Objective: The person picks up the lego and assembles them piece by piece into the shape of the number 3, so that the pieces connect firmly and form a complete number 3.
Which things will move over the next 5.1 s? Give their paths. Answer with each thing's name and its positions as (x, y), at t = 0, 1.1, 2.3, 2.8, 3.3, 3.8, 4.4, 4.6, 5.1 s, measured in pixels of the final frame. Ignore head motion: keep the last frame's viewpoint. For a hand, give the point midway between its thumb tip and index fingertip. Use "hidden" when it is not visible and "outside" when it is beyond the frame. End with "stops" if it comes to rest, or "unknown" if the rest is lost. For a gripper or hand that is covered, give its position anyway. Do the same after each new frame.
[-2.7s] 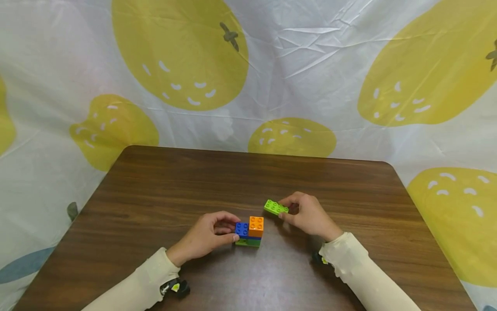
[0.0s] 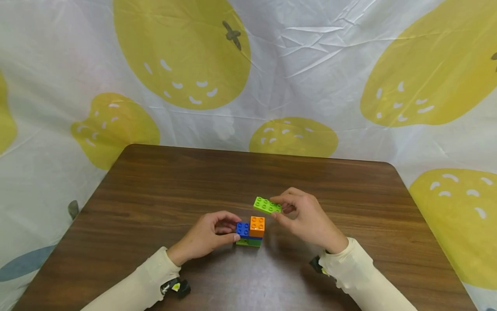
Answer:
lime green flat lego plate: (267, 206) (255, 213) (251, 220) stops
right hand: (273, 206) (261, 212) (257, 219) stops

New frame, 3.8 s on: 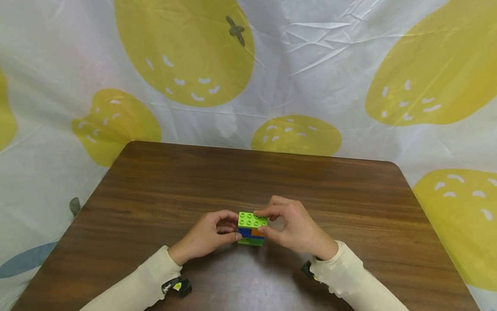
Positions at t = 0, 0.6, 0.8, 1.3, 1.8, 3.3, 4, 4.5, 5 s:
orange square lego brick: (256, 232) (256, 232) (256, 232) (256, 232) (256, 232) (256, 232) (259, 231) (261, 223) (265, 215)
lime green flat lego plate: (253, 220) (253, 221) (253, 220) (253, 220) (253, 221) (253, 221) (254, 218) (257, 209) (260, 203)
left hand: (245, 224) (246, 224) (246, 225) (246, 225) (246, 225) (245, 225) (246, 225) (248, 221) (251, 213)
right hand: (258, 220) (259, 219) (258, 219) (259, 219) (262, 219) (264, 226) (264, 225) (267, 218) (272, 211)

